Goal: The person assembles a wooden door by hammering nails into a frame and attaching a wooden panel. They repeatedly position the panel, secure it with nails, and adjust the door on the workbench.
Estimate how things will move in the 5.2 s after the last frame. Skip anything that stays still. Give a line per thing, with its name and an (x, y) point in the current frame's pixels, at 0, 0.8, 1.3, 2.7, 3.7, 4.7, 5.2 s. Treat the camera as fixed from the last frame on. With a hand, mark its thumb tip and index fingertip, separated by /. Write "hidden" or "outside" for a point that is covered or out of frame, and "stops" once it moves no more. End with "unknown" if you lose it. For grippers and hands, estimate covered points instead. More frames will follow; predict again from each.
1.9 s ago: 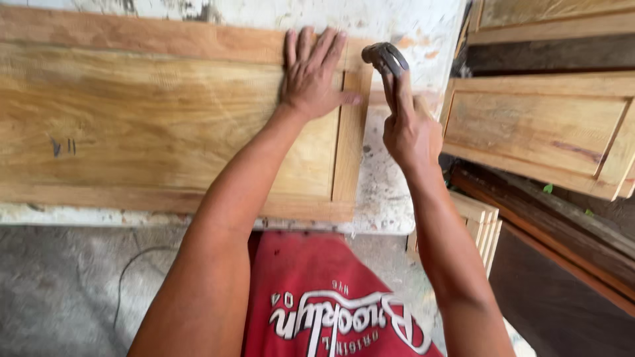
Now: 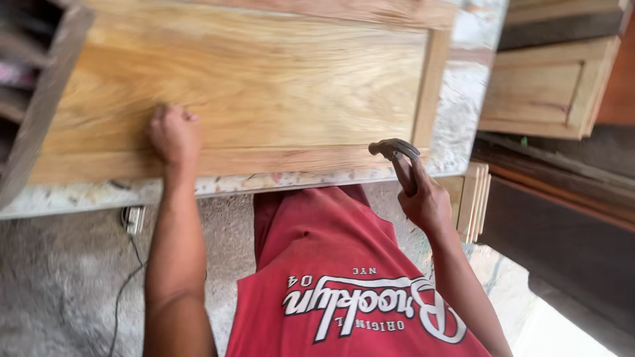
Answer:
claw hammer: (405, 175) (469, 201) (478, 191) (460, 166) (448, 200) (437, 190) (429, 201)
left hand: (182, 110)/(181, 112) (415, 146)/(418, 143) (418, 149)/(421, 148) (413, 149)/(421, 138) (396, 175)/(417, 127) (391, 166)/(415, 120) (384, 174)/(429, 127)
right hand: (408, 189)/(417, 156) (463, 214)/(475, 184) (475, 205)/(487, 175) (462, 185)/(466, 157) (442, 220)/(458, 191) (427, 203)/(448, 176) (418, 216)/(439, 193)

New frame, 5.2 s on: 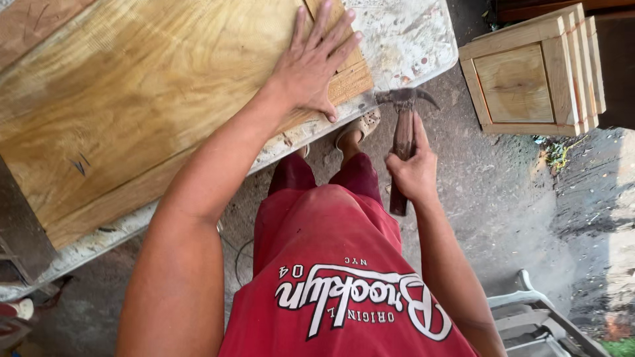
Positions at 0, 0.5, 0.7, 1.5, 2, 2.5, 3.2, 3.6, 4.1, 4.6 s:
claw hammer: (404, 137) (365, 155) (362, 151) (389, 105) (382, 107) (388, 98) (393, 112) (391, 101) (445, 126) (346, 135)
left hand: (331, 129)/(355, 39) (325, 123)/(357, 36) (327, 125)/(351, 37) (339, 116)/(342, 49) (341, 116)/(343, 48) (341, 109)/(341, 41) (345, 118)/(344, 47) (337, 114)/(341, 46) (318, 141)/(311, 115) (102, 175)/(109, 174)
right hand: (392, 163)/(418, 119) (345, 168)/(371, 129) (345, 167)/(371, 129) (390, 138)/(404, 91) (392, 133)/(392, 90) (388, 121)/(401, 83) (394, 129)/(394, 94) (399, 122)/(391, 91) (447, 155)/(445, 116) (352, 173)/(335, 130)

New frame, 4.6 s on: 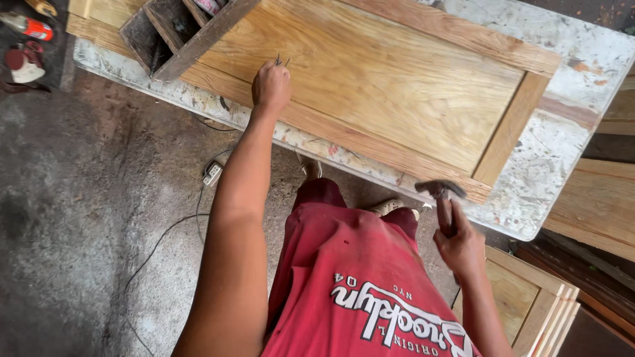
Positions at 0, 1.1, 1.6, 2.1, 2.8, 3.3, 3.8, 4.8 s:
claw hammer: (446, 212) (356, 143) (375, 133) (379, 126) stops
long wooden panel door: (327, 69) (327, 69) (327, 69) (327, 69) (327, 69) (327, 69) (327, 69) (279, 60)
dark wooden compartment box: (184, 25) (184, 25) (184, 25) (206, 13) (323, 33) (415, 83) (381, 72) (381, 72)
small metal nail: (277, 61) (239, 137) hidden hidden hidden hidden hidden hidden
left hand: (286, 77)/(287, 80) (239, 137)/(238, 131) (150, 97)/(153, 98) (171, 73)/(170, 85) (251, 7)/(250, 6) (287, 35)/(286, 20) (89, 59)/(65, 37) (95, 56)/(82, 36)
right hand: (437, 236)/(455, 202) (349, 158)/(361, 131) (376, 147)/(382, 123) (270, 1)/outside (392, 74)/(401, 79) (464, 102)/(481, 101) outside outside

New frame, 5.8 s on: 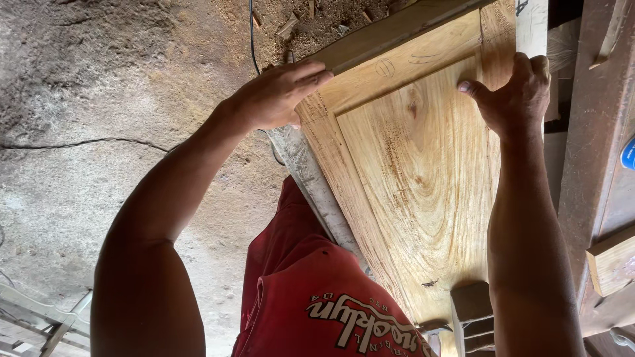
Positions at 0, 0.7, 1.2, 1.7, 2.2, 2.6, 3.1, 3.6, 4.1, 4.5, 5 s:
claw hammer: (435, 335) (435, 335) (435, 335) (435, 335) (417, 319) (408, 334) (473, 249) (518, 154) (528, 112) (525, 81) (517, 78)
long wooden panel door: (422, 193) (419, 201) (419, 212) (423, 225) stops
small metal nail: hidden hidden hidden hidden hidden hidden (475, 18) (476, 35) (479, 40) (477, 40) (493, 31)
left hand: (298, 122)/(328, 74) (297, 124)/(326, 74) (341, 172)/(332, 162) (416, 287)/(421, 290) (411, 344)/(413, 343) (391, 244)/(392, 240) (471, 11)/(474, 12) (480, 22)/(478, 27) (481, 30)/(484, 27) (481, 27)/(487, 16) (486, 35)/(506, 5)
right hand: (461, 94)/(510, 76) (454, 89)/(512, 58) (429, 163)/(473, 141) (420, 351)/(438, 348) (412, 337)/(423, 330) (397, 349)/(405, 341) (455, 264)/(474, 253) (500, 174)/(529, 156) (511, 144)/(558, 107) (518, 117)/(574, 66) (507, 121)/(558, 71)

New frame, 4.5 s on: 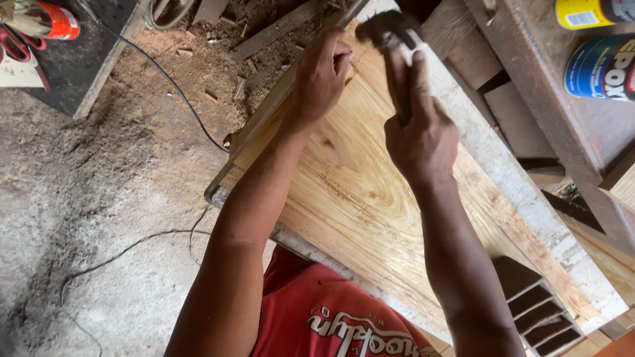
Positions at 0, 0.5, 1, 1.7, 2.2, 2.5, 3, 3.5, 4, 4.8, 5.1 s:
claw hammer: (399, 74) (397, 71) (408, 47) (414, 50) (420, 83) (430, 66) (404, 43) (399, 48) (389, 46) (396, 36) (395, 27)
long wooden panel door: (397, 203) (397, 203) (398, 197) (396, 191) (396, 194) (391, 193) (385, 185) (385, 183) (394, 191) (389, 200) (389, 200)
left hand: (347, 40)/(345, 30) (353, 46)/(349, 18) (338, 80)/(312, 44) (348, 101)/(358, 14) (349, 96)/(355, 15) (347, 87)/(341, 9) (245, 191)/(230, 158) (248, 184)/(219, 168) (243, 189)/(238, 156) (342, 143)/(308, 95) (360, 105)/(336, 65)
right hand: (410, 108)/(420, 53) (407, 113)/(420, 55) (394, 71)/(404, 44) (400, 83)/(411, 53) (416, 113)/(430, 80) (417, 94)/(431, 54) (390, 58)/(386, 31) (397, 48)/(392, 10) (376, 55)/(380, 12) (380, 63)/(390, 23) (384, 59)/(392, 19)

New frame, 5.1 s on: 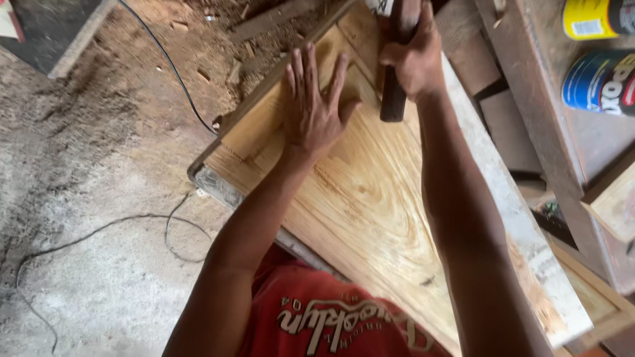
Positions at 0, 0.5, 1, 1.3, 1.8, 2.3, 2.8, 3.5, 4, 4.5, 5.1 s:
claw hammer: (403, 35) (406, 44) (412, 73) (405, 70) (419, 66) (397, 71) (412, 69) (399, 191) outside outside outside
small metal nail: hidden hidden hidden hidden hidden hidden hidden hidden hidden (426, 250) (371, 326)
left hand: (361, 109)/(341, 64) (376, 106)/(369, 63) (378, 106)/(368, 62) (377, 107)/(365, 65) (376, 102)/(365, 62) (380, 101)/(369, 54) (376, 100)/(365, 61) (336, 121)/(346, 77) (415, 246)/(420, 245) (421, 256)/(418, 254) (366, 323)/(365, 321)
right hand: (390, 64)/(401, 26) (390, 71)/(401, 35) (429, 99)/(426, 50) (427, 93)/(410, 46) (432, 95)/(419, 43) (423, 92)/(415, 41) (410, 99)/(409, 53) (395, 224)/(419, 198) outside outside outside

